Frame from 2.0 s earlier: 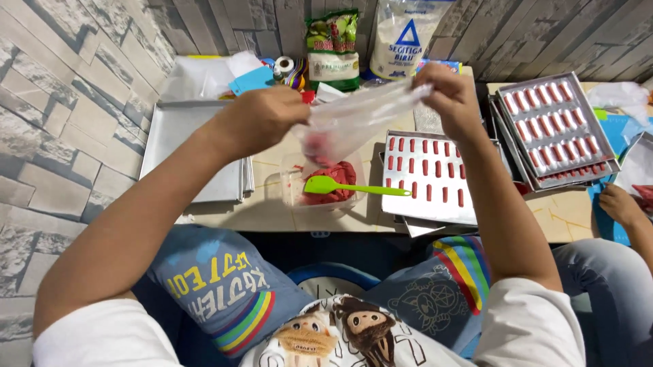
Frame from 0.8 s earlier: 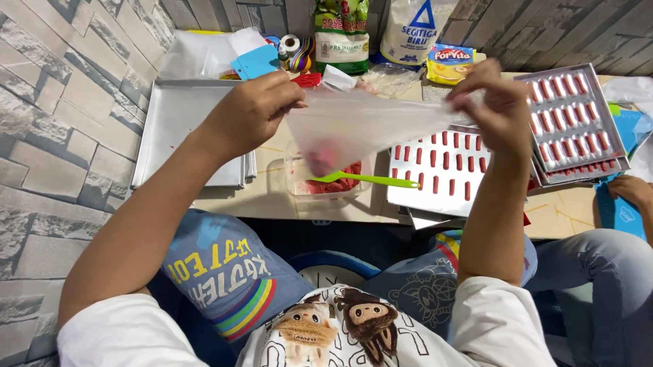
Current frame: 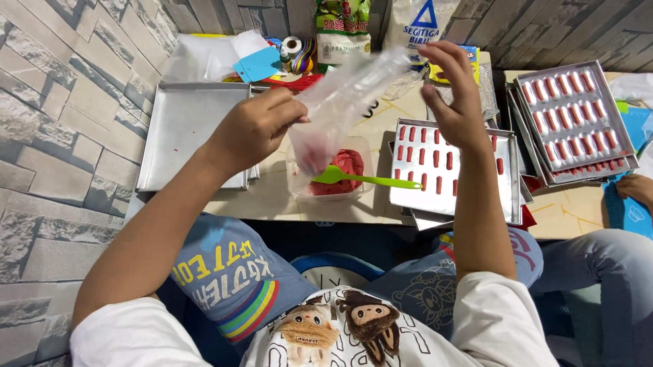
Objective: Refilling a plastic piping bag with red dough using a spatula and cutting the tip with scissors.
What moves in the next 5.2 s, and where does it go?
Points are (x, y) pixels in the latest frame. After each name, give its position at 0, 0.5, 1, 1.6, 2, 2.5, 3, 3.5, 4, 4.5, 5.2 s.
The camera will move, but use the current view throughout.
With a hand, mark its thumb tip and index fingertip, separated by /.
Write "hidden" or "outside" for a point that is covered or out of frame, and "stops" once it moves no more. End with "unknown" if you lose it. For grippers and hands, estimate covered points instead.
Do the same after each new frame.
clear piping bag with red dough: (335, 117) (351, 147) (339, 141) (390, 155) (376, 154) (371, 171) (385, 178) (364, 160) stops
left hand: (295, 113)/(300, 118) (305, 123)/(307, 124) (335, 125)/(339, 127) (374, 193)/(366, 150) (369, 188)/(357, 158) (361, 194)/(358, 168) (366, 201)/(367, 173) (362, 194)/(349, 160) (371, 205)/(362, 170) (360, 193)/(354, 175) (368, 201)/(355, 159)
right hand: (422, 87)/(416, 56) (498, 85)/(494, 91) (346, 181)/(337, 150) (401, 128)/(392, 142) (372, 142)/(374, 147) (358, 172)/(367, 174) (418, 149)/(414, 154) (359, 139)/(343, 154) (368, 142)/(358, 151) (374, 151)/(366, 170) (362, 139)/(349, 156)

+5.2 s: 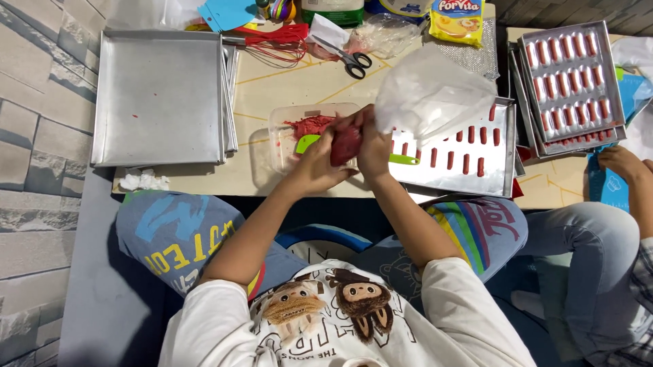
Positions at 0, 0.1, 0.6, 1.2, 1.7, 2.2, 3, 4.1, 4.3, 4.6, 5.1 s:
clear piping bag with red dough: (362, 131) (363, 135) (358, 142) (358, 142) (349, 135) (347, 135) (342, 130) (344, 135) (344, 139) (354, 138) (347, 136)
left hand: (362, 173)/(347, 126) (358, 179)/(349, 134) (357, 170)/(349, 143) (350, 167)/(346, 150) (340, 161)/(334, 131) (350, 161)/(336, 126) (336, 154)/(330, 124) (341, 157)/(332, 128) (342, 162)/(337, 136) (347, 164)/(341, 138) (346, 158)/(338, 134)
right hand: (359, 105)/(343, 125) (377, 105)/(361, 124) (385, 110)/(382, 119) (370, 123)/(366, 127) (348, 119)/(318, 112) (347, 124)/(352, 112) (359, 115)/(369, 95) (329, 130)/(344, 134) (335, 143)/(346, 145) (367, 134)/(366, 123) (334, 138)/(343, 133)

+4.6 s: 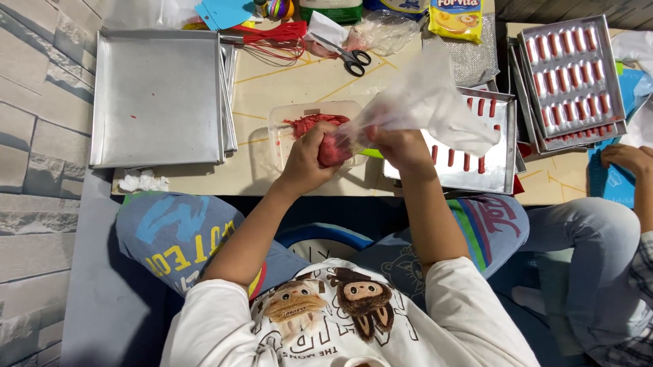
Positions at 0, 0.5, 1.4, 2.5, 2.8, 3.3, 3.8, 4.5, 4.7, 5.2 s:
clear piping bag with red dough: (352, 135) (344, 132) (361, 138) (355, 135) (358, 142) (350, 131) (363, 140) (354, 143) (355, 145) (247, 80)
left hand: (345, 161)/(338, 135) (344, 155)/(335, 131) (353, 164)/(343, 133) (359, 170)/(349, 141) (350, 170)/(341, 152) (343, 157)/(336, 133) (338, 150)/(344, 145) (357, 172)/(346, 142) (354, 169)/(346, 147) (274, 101)/(257, 79)
right hand: (365, 130)/(364, 119) (331, 135)/(340, 130) (375, 99)/(359, 119) (375, 99)/(360, 112) (379, 114)/(361, 142) (371, 104)/(356, 105) (389, 104)/(371, 122) (384, 101)/(370, 121) (371, 109)/(355, 127) (350, 126)/(360, 105)

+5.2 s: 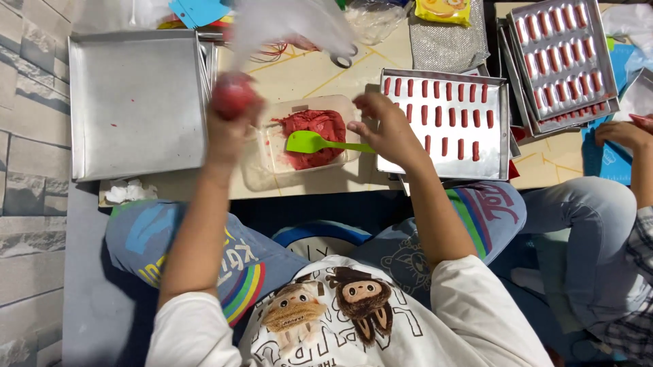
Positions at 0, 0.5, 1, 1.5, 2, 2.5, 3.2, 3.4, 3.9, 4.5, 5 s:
clear piping bag with red dough: (237, 87) (143, 78) (145, 84) (124, 88) (119, 81) (113, 82) (277, 143) (297, 163) (323, 163) (299, 145) (302, 144)
clear plastic tub of red dough: (308, 135) (308, 135) (302, 130) (429, 17) (451, 23) (440, 30) (435, 41) stops
green spatula: (337, 145) (337, 145) (323, 131) (460, 34) (477, 37) (464, 42) (456, 51) stops
left hand: (266, 106)/(246, 85) (152, 64)/(161, 68) (157, 76)/(146, 69) (123, 71)/(120, 72) (118, 64)/(116, 67) (112, 62)/(112, 66) (274, 134)/(279, 135) (298, 156)/(306, 154) (322, 200)/(320, 188) (304, 181)/(305, 171) (311, 178)/(309, 164)
right hand: (346, 127)/(354, 106) (345, 171)/(349, 165) (334, 158)/(337, 149) (451, 55)/(451, 49) (473, 53)/(473, 45) (462, 57)/(464, 51) (312, 138)/(307, 113) (299, 137)/(292, 164) (341, 137)/(324, 159) (305, 110)/(298, 139) (312, 107)/(303, 136)

